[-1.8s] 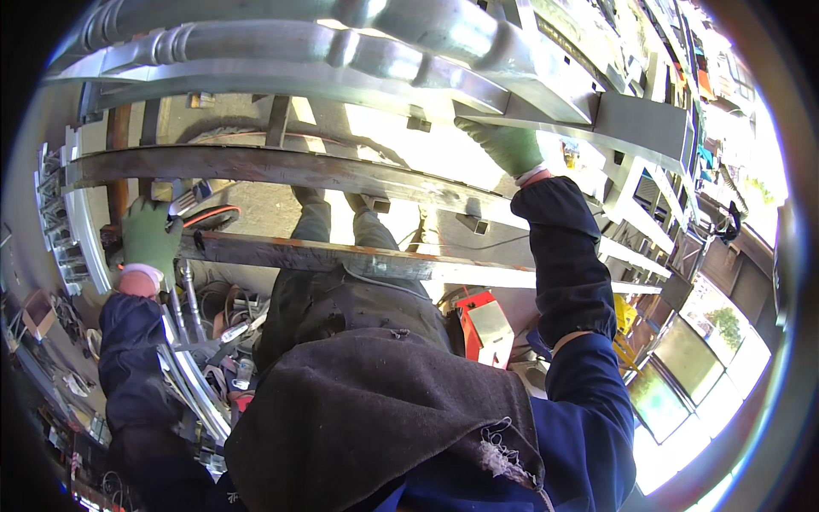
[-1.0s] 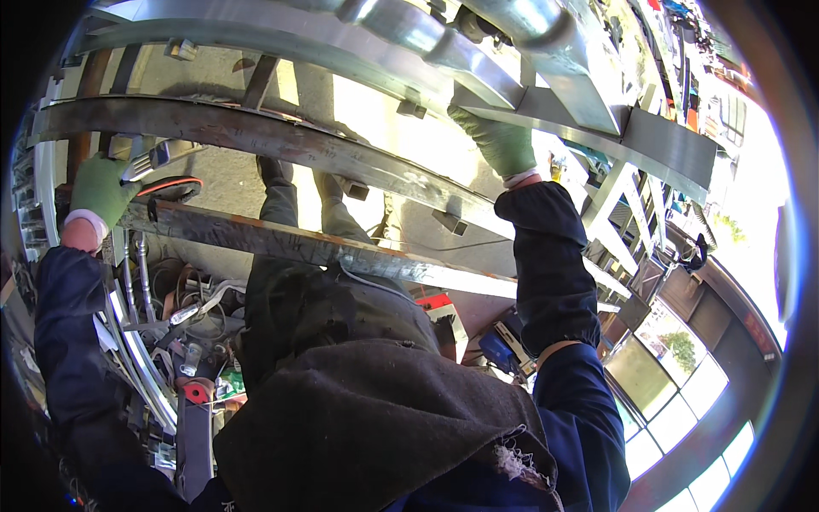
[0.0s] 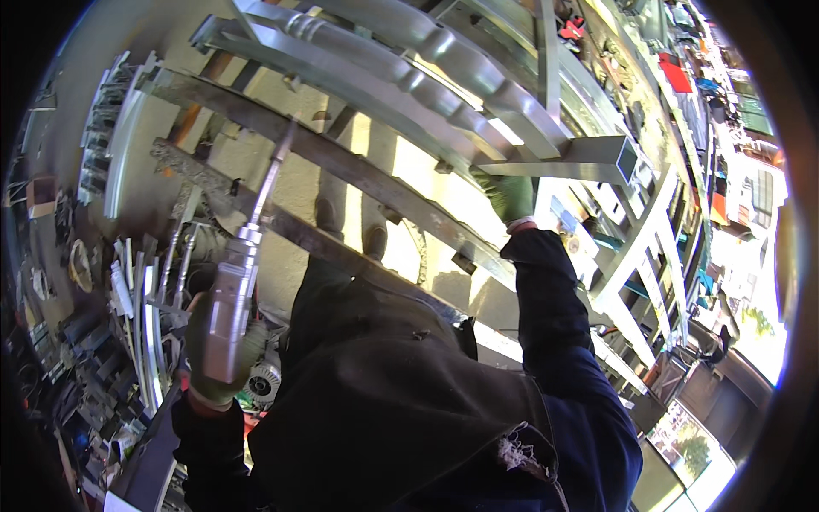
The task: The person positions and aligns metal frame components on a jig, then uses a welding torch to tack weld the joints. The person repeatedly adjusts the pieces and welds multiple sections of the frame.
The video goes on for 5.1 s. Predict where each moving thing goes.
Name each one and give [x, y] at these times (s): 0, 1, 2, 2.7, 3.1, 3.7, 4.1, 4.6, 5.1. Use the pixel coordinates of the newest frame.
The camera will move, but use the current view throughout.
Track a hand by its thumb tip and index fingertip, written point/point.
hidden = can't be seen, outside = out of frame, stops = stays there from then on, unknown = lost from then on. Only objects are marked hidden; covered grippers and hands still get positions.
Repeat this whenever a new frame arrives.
silver handheld laser welding gun: [238, 279] [391, 186] [395, 179] [392, 176] [390, 178] [386, 183] [385, 186] [365, 203] [375, 246]
left hand: [255, 329]/[239, 299] [407, 210]/[413, 194] [407, 212]/[409, 205] [396, 212]/[404, 202] [396, 214]/[401, 208] [395, 223]/[400, 211] [393, 224]/[396, 218] [377, 229]/[376, 234] [380, 287]/[379, 265]
right hand: [488, 167]/[485, 165] [473, 171]/[479, 163] stops

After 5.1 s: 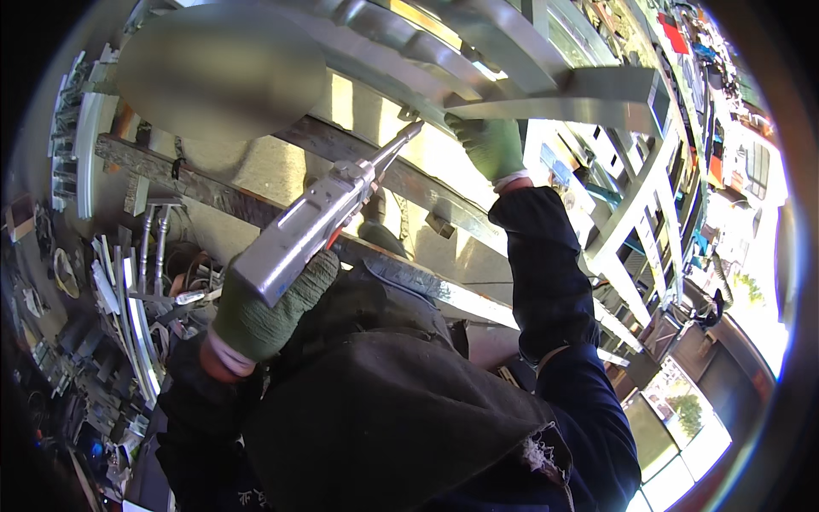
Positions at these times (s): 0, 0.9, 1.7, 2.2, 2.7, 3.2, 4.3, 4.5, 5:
silver handheld laser welding gun: [315, 218] [449, 222] [445, 204] [446, 203] [442, 205] [441, 208] [408, 245] [291, 303] [114, 367]
left hand: [326, 268]/[322, 241] [455, 270]/[445, 246] [450, 242]/[431, 231] [450, 242]/[429, 230] [447, 245]/[425, 230] [448, 245]/[421, 235] [428, 278]/[393, 269] [324, 331]/[304, 314] [129, 390]/[136, 366]
right hand: [450, 118]/[449, 111] [428, 161]/[434, 128] [412, 172]/[430, 129] [404, 176]/[433, 128] [404, 176]/[431, 128] [409, 172]/[434, 128] [424, 162]/[436, 127] [430, 160]/[441, 128] [327, 139]/[335, 103]

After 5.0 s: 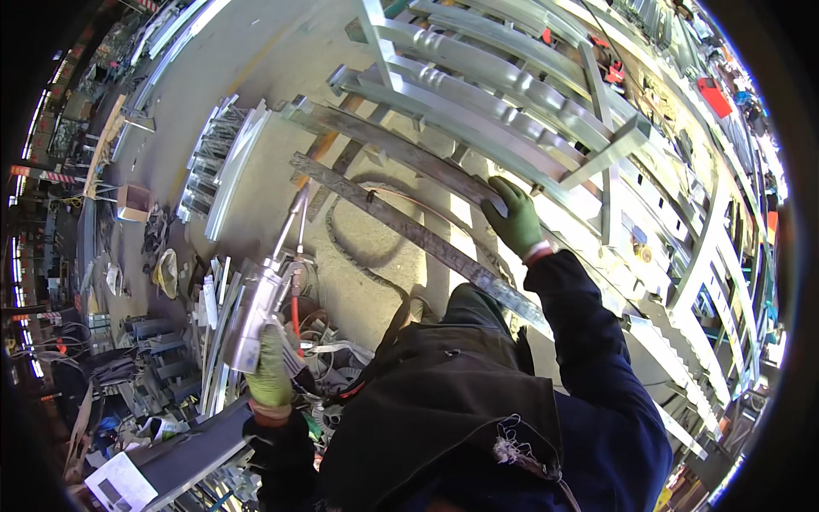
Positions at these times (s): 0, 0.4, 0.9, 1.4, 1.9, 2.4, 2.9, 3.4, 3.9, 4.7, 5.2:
silver handheld laser welding gun: [260, 305] [215, 242] [250, 142] [304, 97] [318, 98] [319, 97] [320, 100] [320, 101] [318, 103] [315, 106] [302, 112]
left hand: [266, 327]/[279, 319] [213, 256]/[226, 260] [245, 150]/[253, 159] [302, 100]/[306, 110] [316, 101]/[318, 111] [317, 100]/[320, 109] [318, 103]/[320, 113] [317, 105]/[320, 114] [315, 107]/[318, 115] [312, 109]/[316, 118] [299, 110]/[303, 123]
right hand: [484, 202]/[489, 179] [405, 117]/[422, 92] [402, 105]/[421, 106] [410, 120]/[417, 114] [407, 116]/[410, 104] [406, 115]/[408, 102] [413, 121]/[416, 114] [438, 138]/[433, 128] [404, 114]/[406, 102] [413, 122]/[419, 112] [412, 118]/[419, 104]

